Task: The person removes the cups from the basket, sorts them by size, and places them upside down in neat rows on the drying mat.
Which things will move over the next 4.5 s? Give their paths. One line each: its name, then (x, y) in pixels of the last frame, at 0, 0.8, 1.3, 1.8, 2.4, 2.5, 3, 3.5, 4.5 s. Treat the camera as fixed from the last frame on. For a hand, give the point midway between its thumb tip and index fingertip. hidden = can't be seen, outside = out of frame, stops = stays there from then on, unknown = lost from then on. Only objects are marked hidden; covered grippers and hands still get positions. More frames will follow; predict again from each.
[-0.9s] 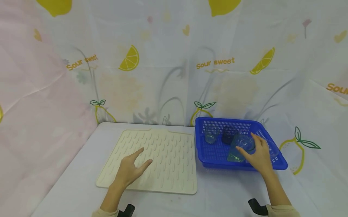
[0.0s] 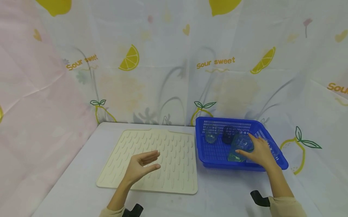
tall green translucent cup: (240, 147) (239, 145) (239, 138) (227, 142) (213, 149) (210, 151) (198, 154) (192, 155) (190, 159)
left hand: (155, 160) (159, 161) (162, 158) (168, 153) (174, 149) (175, 149) (179, 148) (183, 149) (185, 150)
right hand: (241, 143) (240, 139) (240, 128) (226, 132) (211, 141) (208, 142) (195, 145) (190, 146) (188, 146)

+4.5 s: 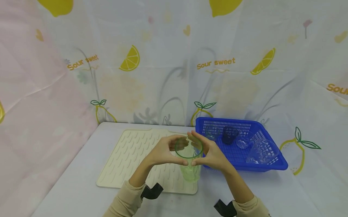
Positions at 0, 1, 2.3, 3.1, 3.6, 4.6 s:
tall green translucent cup: (190, 159) (188, 163) (185, 146) (191, 148) (193, 148) (193, 139)
left hand: (185, 150) (186, 154) (171, 140) (171, 145) (174, 152) (171, 159)
right hand: (189, 146) (187, 148) (197, 155) (201, 152) (207, 144) (204, 130)

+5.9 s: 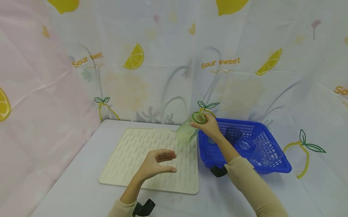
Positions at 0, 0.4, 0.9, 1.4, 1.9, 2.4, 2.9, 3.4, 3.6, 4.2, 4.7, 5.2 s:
tall green translucent cup: (190, 128) (188, 128) (186, 128) stops
left hand: (173, 162) (174, 163) (175, 162) (153, 162) (111, 168) (100, 178) (103, 181) stops
right hand: (192, 118) (187, 119) (184, 119) (182, 121) (181, 121) (180, 120) (180, 120) (180, 121) (180, 121) (182, 121) (183, 122) (189, 128)

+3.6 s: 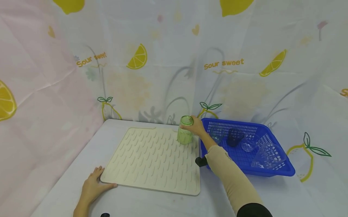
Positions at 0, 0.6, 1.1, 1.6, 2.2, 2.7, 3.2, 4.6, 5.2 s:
right hand: (182, 121) (184, 121) (186, 123) (191, 129) (206, 149) (220, 156) (235, 160) (279, 161) (275, 155)

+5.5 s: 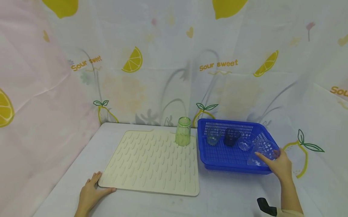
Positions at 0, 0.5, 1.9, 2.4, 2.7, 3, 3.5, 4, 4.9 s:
large clear cup: (263, 154) (263, 153) (261, 144) (255, 143) (251, 143) (244, 144) (235, 147) (223, 149) (201, 151)
right hand: (268, 151) (265, 148) (269, 138) (262, 134) (256, 135) (250, 137) (240, 139) (225, 142) (199, 145)

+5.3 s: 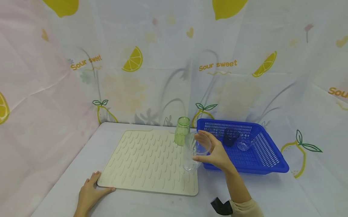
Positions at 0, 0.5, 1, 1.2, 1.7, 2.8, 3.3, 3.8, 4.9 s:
large clear cup: (194, 151) (192, 151) (191, 152) (191, 152) (191, 152) (189, 153) (189, 153) (189, 155) (187, 156)
left hand: (103, 182) (103, 182) (103, 180) (106, 175) (129, 159) (173, 149) (180, 148) (184, 149) (184, 149)
right hand: (193, 144) (190, 145) (189, 145) (189, 145) (188, 145) (186, 146) (185, 148) (187, 149) (190, 150)

